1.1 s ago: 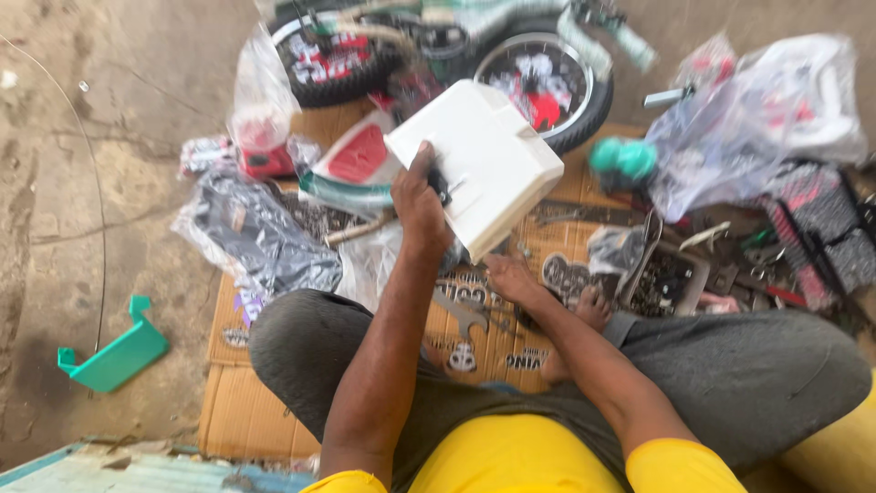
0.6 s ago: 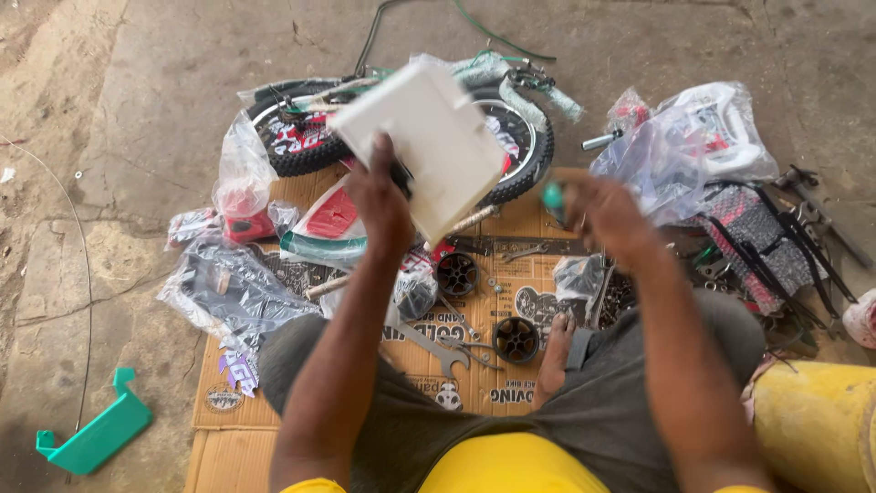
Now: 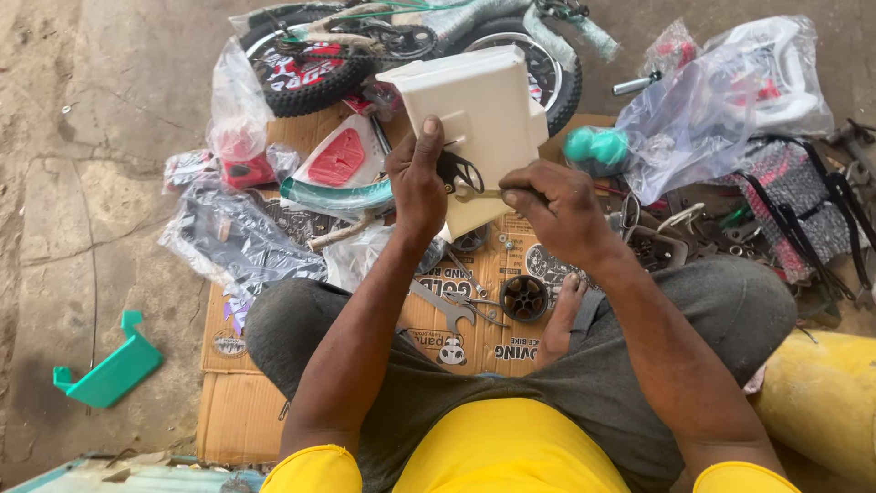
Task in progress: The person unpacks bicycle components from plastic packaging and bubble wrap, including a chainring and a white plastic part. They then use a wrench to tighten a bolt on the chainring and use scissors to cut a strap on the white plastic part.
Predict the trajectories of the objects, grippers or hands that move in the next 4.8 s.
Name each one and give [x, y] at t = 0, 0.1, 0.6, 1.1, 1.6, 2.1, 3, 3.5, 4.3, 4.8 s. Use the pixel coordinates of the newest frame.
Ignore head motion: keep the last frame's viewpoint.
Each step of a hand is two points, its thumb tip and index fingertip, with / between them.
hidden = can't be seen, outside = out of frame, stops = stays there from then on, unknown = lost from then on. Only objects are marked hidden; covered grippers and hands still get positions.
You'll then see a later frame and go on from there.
white plastic basket with black bracket: [472, 134] [477, 134] [479, 123] [488, 125] [483, 148] [486, 155] [467, 147] stops
small brass-colored wrench: [483, 194] [486, 190] [465, 210] [468, 214] [498, 210] [500, 192] [489, 199] [478, 217] [463, 224] [479, 205]
left hand: [428, 125]/[454, 135] [435, 124]/[456, 144] [439, 126]/[453, 157] [445, 128]/[457, 161] [448, 123]/[462, 153] [456, 131]/[468, 163] [444, 134]/[448, 162] [441, 132]/[455, 155] [429, 137]/[439, 165] [437, 140]/[447, 164]
right hand: [509, 195]/[505, 185] [506, 190]/[504, 180] [467, 222]/[460, 234] [474, 238]/[469, 250] [526, 211]/[515, 209] [532, 181]/[532, 170] [512, 220]/[504, 212] [498, 220]/[493, 221] [470, 241]/[464, 248] [486, 214]/[483, 222]

